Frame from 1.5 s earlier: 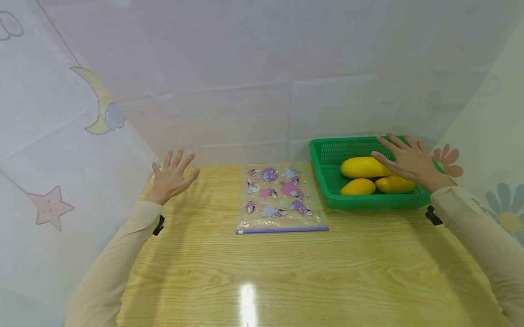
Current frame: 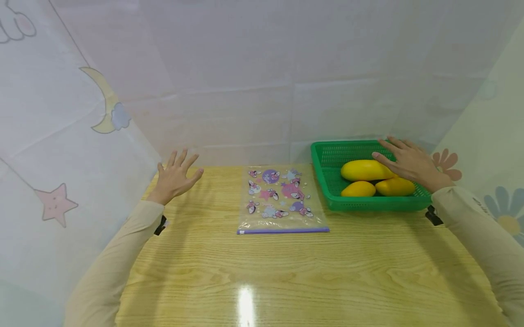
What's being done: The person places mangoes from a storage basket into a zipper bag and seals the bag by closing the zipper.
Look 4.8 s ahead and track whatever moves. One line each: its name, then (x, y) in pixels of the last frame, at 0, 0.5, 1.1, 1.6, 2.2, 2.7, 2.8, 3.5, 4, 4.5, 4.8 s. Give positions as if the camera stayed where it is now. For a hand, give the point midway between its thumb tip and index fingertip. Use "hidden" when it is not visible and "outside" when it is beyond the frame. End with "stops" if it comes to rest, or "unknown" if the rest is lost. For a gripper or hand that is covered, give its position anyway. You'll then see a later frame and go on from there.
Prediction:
right hand: (384, 149) (383, 148) (385, 148) (385, 147) (391, 146) (393, 144) (393, 143) (394, 141) stops

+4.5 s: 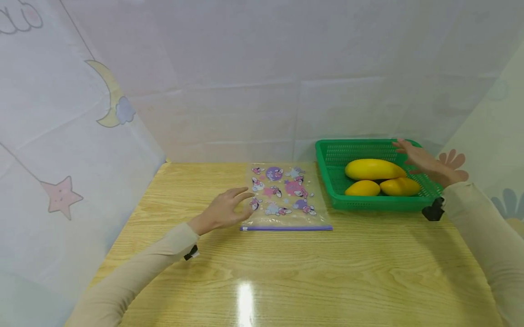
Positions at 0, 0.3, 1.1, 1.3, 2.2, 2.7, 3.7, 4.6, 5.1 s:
left hand: (258, 203) (259, 207) (261, 218) (262, 222) (262, 230) (261, 227) (263, 220) (264, 211) (266, 208)

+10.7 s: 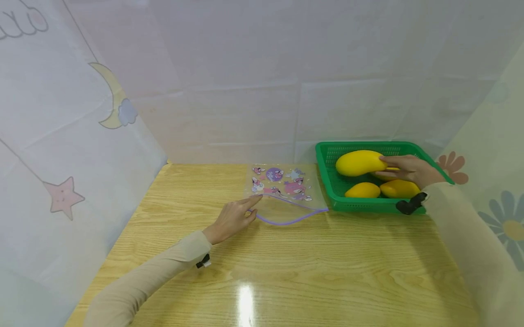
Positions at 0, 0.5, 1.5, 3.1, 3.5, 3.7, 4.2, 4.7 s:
right hand: (387, 158) (387, 159) (394, 157) (400, 158) (403, 160) (420, 153) (396, 156) (393, 157)

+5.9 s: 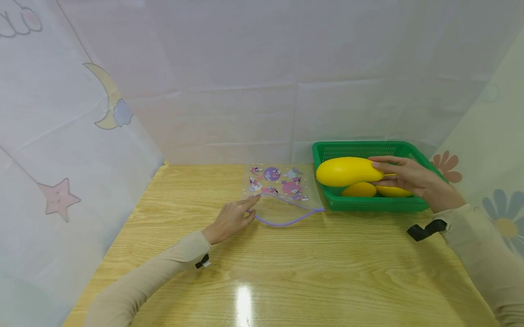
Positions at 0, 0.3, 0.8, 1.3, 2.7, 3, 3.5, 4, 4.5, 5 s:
large yellow mango: (349, 172) (346, 174) (340, 178) (335, 185) (314, 201) (309, 204) (302, 211) (295, 216) (291, 218) (288, 217)
right hand: (380, 164) (377, 166) (371, 171) (365, 177) (344, 196) (340, 200) (332, 207) (324, 214) (318, 215) (315, 215)

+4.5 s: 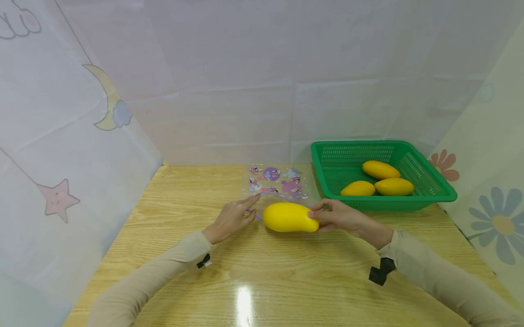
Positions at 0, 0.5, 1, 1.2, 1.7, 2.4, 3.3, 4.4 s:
large yellow mango: (290, 217) (288, 216) (288, 217) (287, 217) (286, 216) (284, 214) (281, 210) (279, 207)
right hand: (317, 215) (314, 214) (313, 216) (312, 219) (311, 218) (306, 220) (303, 217) (307, 212)

